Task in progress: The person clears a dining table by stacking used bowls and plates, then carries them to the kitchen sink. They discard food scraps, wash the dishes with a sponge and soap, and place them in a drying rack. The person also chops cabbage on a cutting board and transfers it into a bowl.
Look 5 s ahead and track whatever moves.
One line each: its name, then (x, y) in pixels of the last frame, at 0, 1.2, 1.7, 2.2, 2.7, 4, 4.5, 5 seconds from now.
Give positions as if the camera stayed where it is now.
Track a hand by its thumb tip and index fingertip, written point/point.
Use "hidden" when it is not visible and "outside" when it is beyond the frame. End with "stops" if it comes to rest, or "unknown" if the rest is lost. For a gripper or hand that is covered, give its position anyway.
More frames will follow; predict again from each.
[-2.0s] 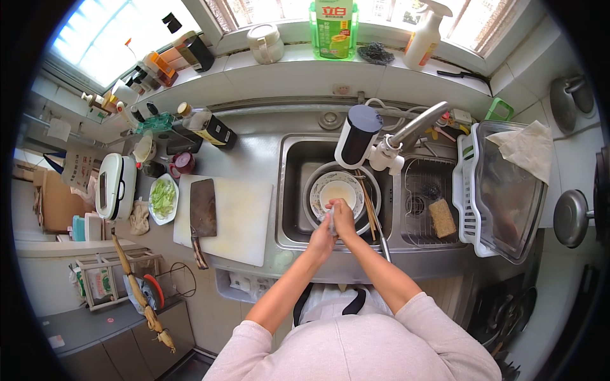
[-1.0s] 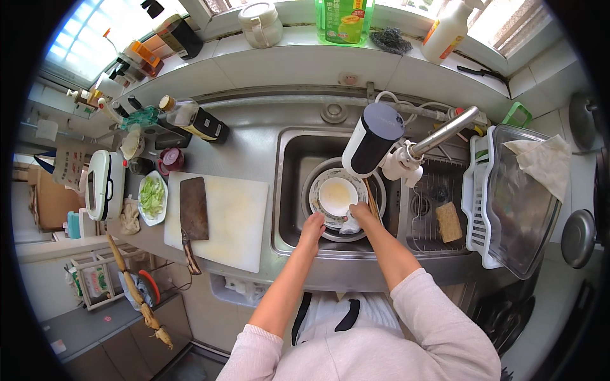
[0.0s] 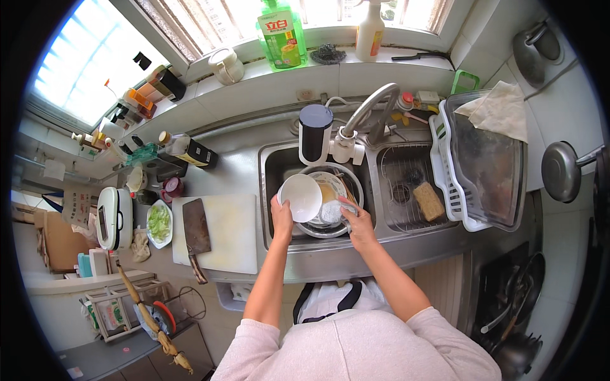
small white bowl: (299, 197) (322, 208) (322, 206) (313, 216) (311, 217) (305, 194) (298, 193) (297, 204)
gray and white dishcloth: (334, 211) (311, 213) (317, 225) (340, 201) (315, 204) (320, 194) (351, 199) (315, 203)
left hand: (287, 200)/(282, 194) (306, 214)/(304, 201) (312, 217)/(309, 206) (286, 201)/(313, 198) (316, 214)/(320, 208) (291, 196)/(301, 188) (284, 195)/(289, 188) (290, 207)/(291, 199)
right hand: (340, 211)/(338, 198) (322, 237)/(310, 226) (321, 236)/(321, 231) (334, 200)/(325, 202) (314, 218)/(312, 203) (328, 224)/(316, 211) (358, 193)/(351, 191) (319, 216)/(312, 202)

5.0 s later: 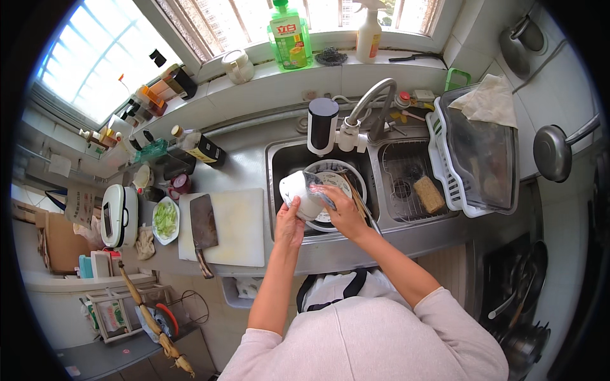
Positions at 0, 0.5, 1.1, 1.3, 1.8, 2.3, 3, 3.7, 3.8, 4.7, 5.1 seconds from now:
small white bowl: (302, 194) (304, 197) (298, 200) (293, 201) (293, 206) (237, 208) (229, 211) stops
gray and white dishcloth: (319, 191) (316, 188) (313, 195) (314, 200) (319, 204) (304, 218) (349, 231) (344, 225) (344, 229) (310, 237) (342, 202)
large fish-patterned bowl: (331, 191) (331, 191) (331, 191) (331, 191) (331, 191) (331, 191) (331, 191) (322, 192) (319, 196) (300, 182) (300, 193)
left hand: (295, 197)/(296, 191) (303, 205)/(306, 199) (295, 204)/(296, 198) (285, 204)/(288, 198) (288, 210)/(291, 205) (254, 221)/(253, 218) (303, 225)/(297, 206) (314, 209)/(314, 214) (312, 210)/(315, 213) (298, 199)/(275, 186) (278, 206)/(285, 201)
right hand: (324, 203)/(316, 190) (324, 197)/(316, 183) (317, 205)/(312, 192) (323, 212)/(317, 203) (318, 201)/(320, 199) (308, 209)/(306, 210) (347, 219)/(353, 216) (339, 213)/(339, 214) (338, 217)/(337, 219) (304, 216)/(294, 222) (339, 198)/(332, 193)

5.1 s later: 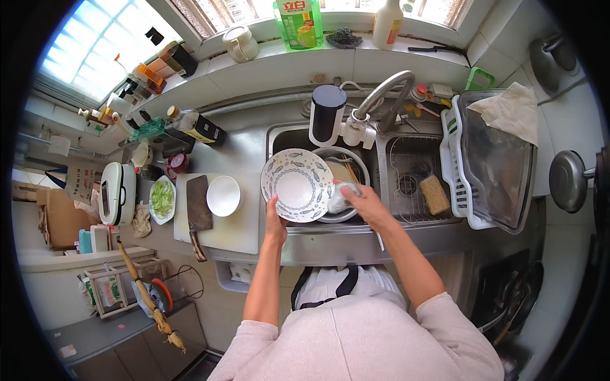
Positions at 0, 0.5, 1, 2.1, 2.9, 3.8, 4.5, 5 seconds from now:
gray and white dishcloth: (341, 197) (317, 184) (294, 202) (308, 202) (297, 202) (292, 210) (322, 187) (320, 194)
right hand: (338, 193)/(332, 187) (328, 212)/(312, 197) (307, 230)/(293, 208) (324, 201)/(322, 190) (309, 227)/(297, 214) (308, 235)/(294, 219) (333, 208)/(321, 198) (329, 210)/(319, 203)

